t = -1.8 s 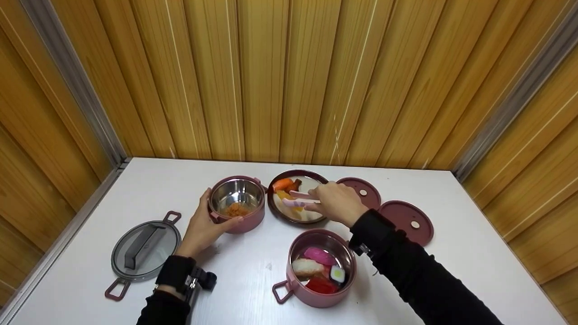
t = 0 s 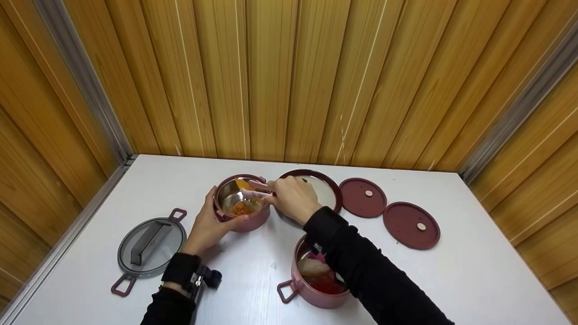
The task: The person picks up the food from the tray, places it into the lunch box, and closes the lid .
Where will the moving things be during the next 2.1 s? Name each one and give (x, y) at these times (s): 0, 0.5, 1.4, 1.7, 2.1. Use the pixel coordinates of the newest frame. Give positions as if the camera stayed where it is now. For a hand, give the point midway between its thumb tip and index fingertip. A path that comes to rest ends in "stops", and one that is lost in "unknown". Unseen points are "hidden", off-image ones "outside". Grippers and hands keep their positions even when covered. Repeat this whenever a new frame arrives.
pink tongs: (260, 190) (258, 196) (259, 196) (262, 192) (279, 184)
yellow food piece: (243, 184) (243, 189) (243, 201) stops
right hand: (273, 201) (271, 206) (270, 205) (274, 202) (289, 194)

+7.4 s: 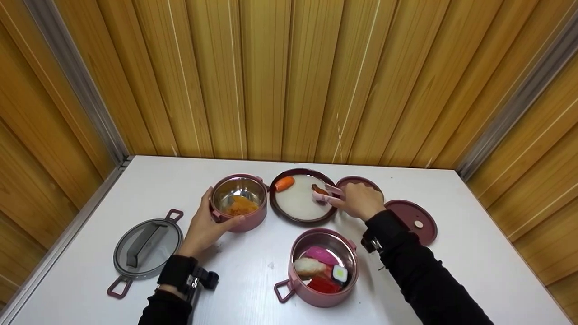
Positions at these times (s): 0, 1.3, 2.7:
pink tongs: (332, 195) (331, 194) (304, 180)
brown chicken drumstick: (320, 190) (321, 187) (291, 173)
right hand: (344, 205) (343, 203) (313, 192)

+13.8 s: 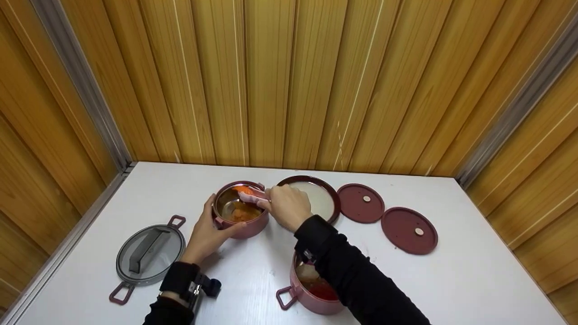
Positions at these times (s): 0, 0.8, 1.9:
pink tongs: (257, 197) (247, 206) (268, 187)
orange food piece: (245, 190) (234, 199) (238, 208)
right hand: (269, 209) (258, 213) (277, 198)

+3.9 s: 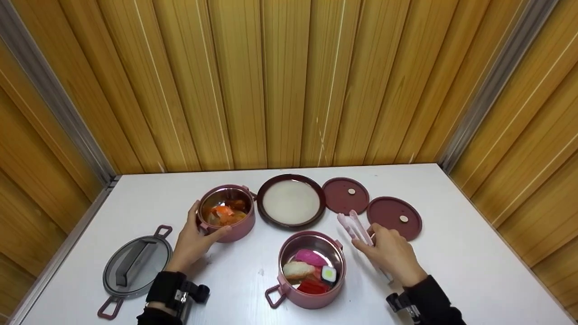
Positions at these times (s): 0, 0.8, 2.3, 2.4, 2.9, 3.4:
pink tongs: (361, 235) (363, 253) stops
large maroon inner lid: (395, 218) (395, 218) (396, 220) (395, 220) (398, 213) (392, 202)
right hand: (364, 244) (367, 255) (423, 231) (422, 231) (426, 222) (421, 210)

